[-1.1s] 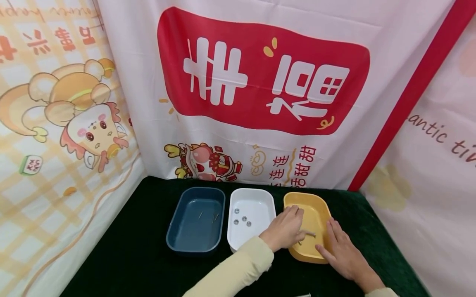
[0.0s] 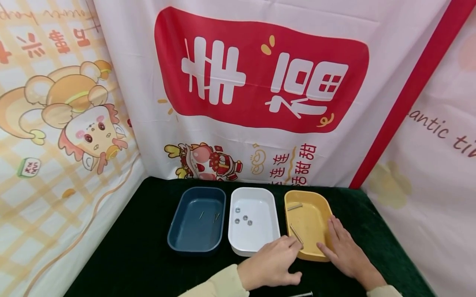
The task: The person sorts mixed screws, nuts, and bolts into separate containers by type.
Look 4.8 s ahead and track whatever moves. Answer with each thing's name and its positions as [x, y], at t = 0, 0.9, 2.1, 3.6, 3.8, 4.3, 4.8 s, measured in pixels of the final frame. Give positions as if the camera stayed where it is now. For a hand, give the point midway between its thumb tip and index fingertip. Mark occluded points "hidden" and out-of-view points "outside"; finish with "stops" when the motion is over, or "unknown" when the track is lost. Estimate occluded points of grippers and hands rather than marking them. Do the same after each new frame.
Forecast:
long silver bolt: [302, 295] [302, 295] [300, 292] [299, 267] [299, 256] [301, 236] [306, 228]
left hand: [299, 260] [288, 293] outside [283, 269] [282, 257] [286, 238] [290, 229]

